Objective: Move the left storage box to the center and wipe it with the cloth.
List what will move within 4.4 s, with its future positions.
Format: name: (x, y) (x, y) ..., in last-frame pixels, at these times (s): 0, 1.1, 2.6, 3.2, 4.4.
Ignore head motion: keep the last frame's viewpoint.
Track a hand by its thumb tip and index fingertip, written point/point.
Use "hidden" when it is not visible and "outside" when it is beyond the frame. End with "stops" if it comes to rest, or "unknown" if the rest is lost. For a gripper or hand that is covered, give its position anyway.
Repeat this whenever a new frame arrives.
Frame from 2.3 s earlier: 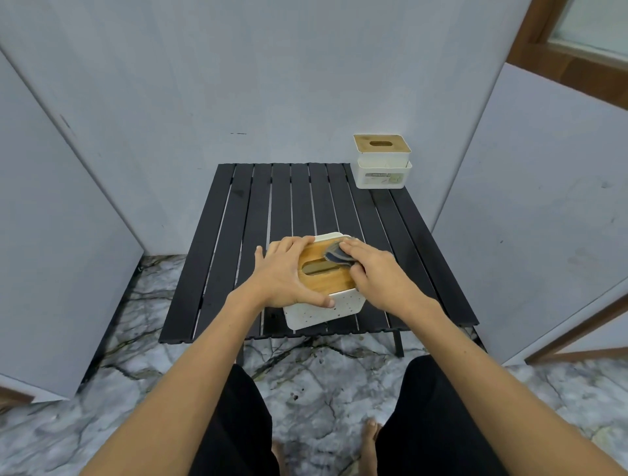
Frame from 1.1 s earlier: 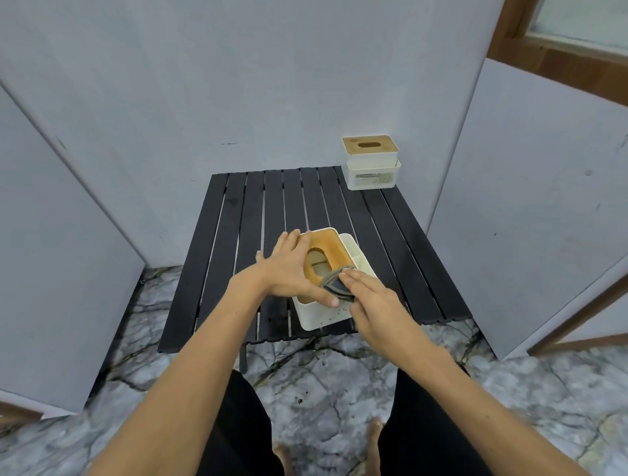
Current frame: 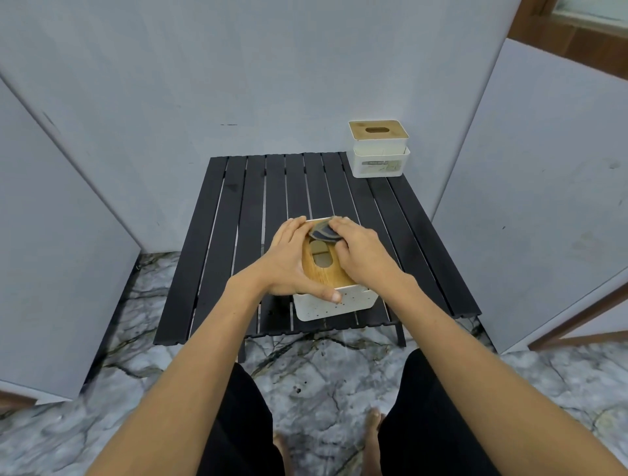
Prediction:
white storage box with wooden lid: (330, 270) (332, 265) (327, 261) (326, 260) (319, 262)
gray cloth: (324, 233) (345, 268) (368, 277) (359, 278) (348, 281)
left hand: (337, 297)/(317, 221) (346, 288)/(310, 219) (344, 250)/(330, 220) stops
right hand: (343, 238)/(333, 218) (368, 280)/(352, 256) (365, 285)/(358, 279) (360, 287)/(355, 261) (349, 291)/(352, 260)

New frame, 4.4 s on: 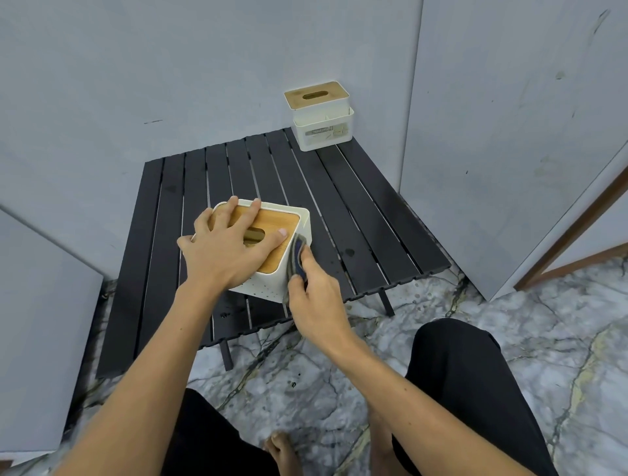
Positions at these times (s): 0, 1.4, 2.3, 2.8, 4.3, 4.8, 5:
white storage box with wooden lid: (263, 248) (259, 248) (254, 248) (260, 245) (251, 255) stops
gray cloth: (296, 262) (289, 269) (295, 284) (310, 265) (303, 252) (301, 245) (294, 269)
left hand: (281, 229)/(256, 198) (276, 237)/(253, 199) (278, 231)/(243, 199) (258, 210)/(242, 200) (264, 222)/(269, 205) (268, 231)/(267, 205) (268, 233)/(266, 206)
right hand: (298, 273)/(297, 238) (287, 284)/(294, 244) (292, 297)/(296, 262) (313, 279)/(311, 246) (300, 263)/(307, 234) (299, 258)/(308, 226) (293, 283)/(299, 252)

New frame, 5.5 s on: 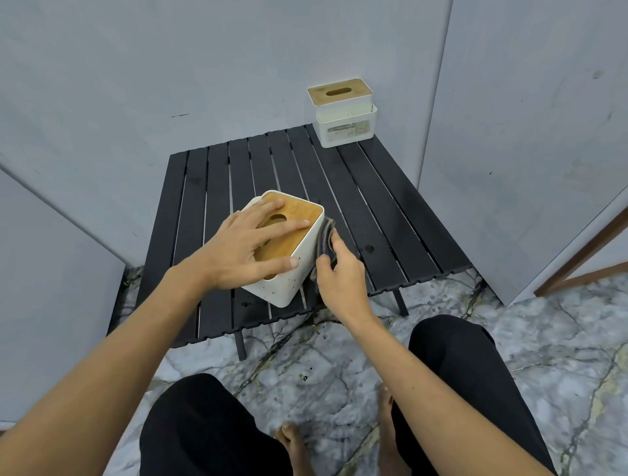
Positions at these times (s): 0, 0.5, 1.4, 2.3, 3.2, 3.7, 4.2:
white storage box with wooden lid: (277, 247) (272, 247) (274, 247) (269, 237) stops
gray cloth: (325, 244) (313, 250) (301, 283) (314, 260) (312, 264) stops
left hand: (294, 259)/(307, 220) (294, 255)/(304, 216) (295, 263)/(305, 222) (296, 246)/(295, 206) (298, 246)/(293, 206) (303, 214)/(283, 192) (303, 221)/(284, 197)
right hand: (327, 256)/(329, 224) (314, 262)/(317, 229) (299, 297)/(306, 262) (320, 270)/(314, 236) (312, 278)/(312, 244) (312, 280)/(319, 247) (308, 275)/(317, 246)

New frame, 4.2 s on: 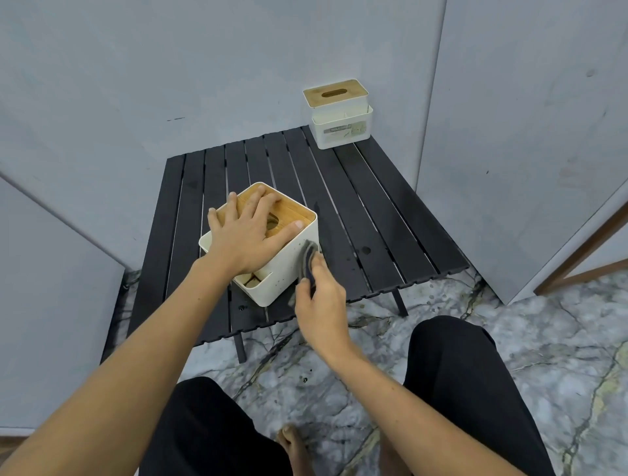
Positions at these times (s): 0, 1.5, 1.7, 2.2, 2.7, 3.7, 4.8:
white storage box with wooden lid: (264, 242) (264, 244) (265, 244) (264, 244) (264, 245) (270, 240) (279, 234)
gray cloth: (306, 266) (314, 251) (300, 272) (304, 271) (296, 269) (310, 283) (324, 269)
left hand: (298, 223)/(280, 199) (288, 228)/(276, 194) (290, 231)/(274, 195) (293, 227)/(272, 196) (293, 226)/(272, 196) (282, 224)/(262, 194) (280, 212)/(246, 202)
right hand: (304, 277)/(313, 248) (312, 263)/(320, 237) (299, 285)/(303, 258) (297, 282)/(303, 254) (291, 284)/(299, 250) (308, 294)/(311, 263) (320, 282)/(332, 254)

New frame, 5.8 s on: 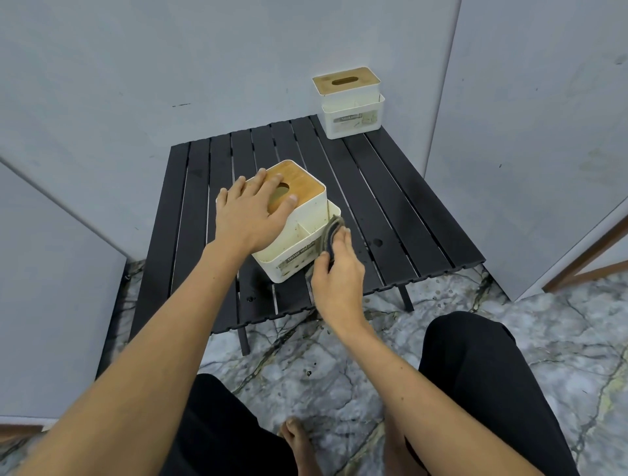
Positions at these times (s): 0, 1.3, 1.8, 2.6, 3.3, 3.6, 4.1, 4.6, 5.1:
gray cloth: (329, 241) (318, 246) (302, 255) (314, 254) (299, 263) (281, 277) (286, 274) (295, 271) (328, 201)
left hand: (290, 194)/(279, 173) (290, 194)/(277, 174) (289, 194)/(276, 174) (293, 195)/(278, 173) (293, 220)/(294, 192) (286, 208)/(294, 190) (282, 206)/(291, 191) stops
right hand: (328, 252)/(340, 227) (317, 258)/(325, 234) (304, 267)/(311, 244) (320, 264)/(323, 242) (304, 277)/(307, 254) (286, 294)/(289, 270) (289, 288)/(293, 265) (300, 281)/(302, 260) (339, 205)/(323, 203)

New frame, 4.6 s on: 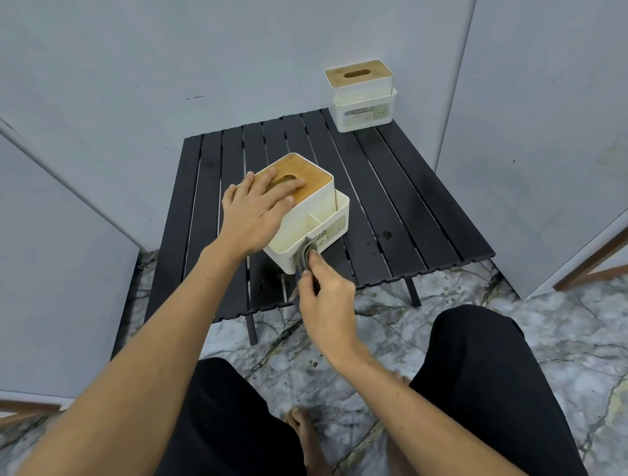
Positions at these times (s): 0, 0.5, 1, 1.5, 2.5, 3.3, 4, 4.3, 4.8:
gray cloth: (304, 260) (339, 192) (320, 203) (323, 200) (320, 203) (317, 201) (298, 216) (294, 221) (281, 235)
left hand: (287, 196)/(302, 180) (291, 198)/(301, 182) (291, 200)/(301, 184) (289, 201)/(301, 186) (288, 200)/(299, 187) (285, 201)/(297, 189) (270, 189)/(290, 183) stops
right hand: (310, 270)/(312, 250) (349, 195)/(334, 194) (318, 216)/(327, 218) (316, 204)/(325, 212) (302, 212)/(323, 210) (317, 209)/(324, 214) (300, 227)/(304, 209) (297, 227)/(305, 230) (279, 234)/(288, 247)

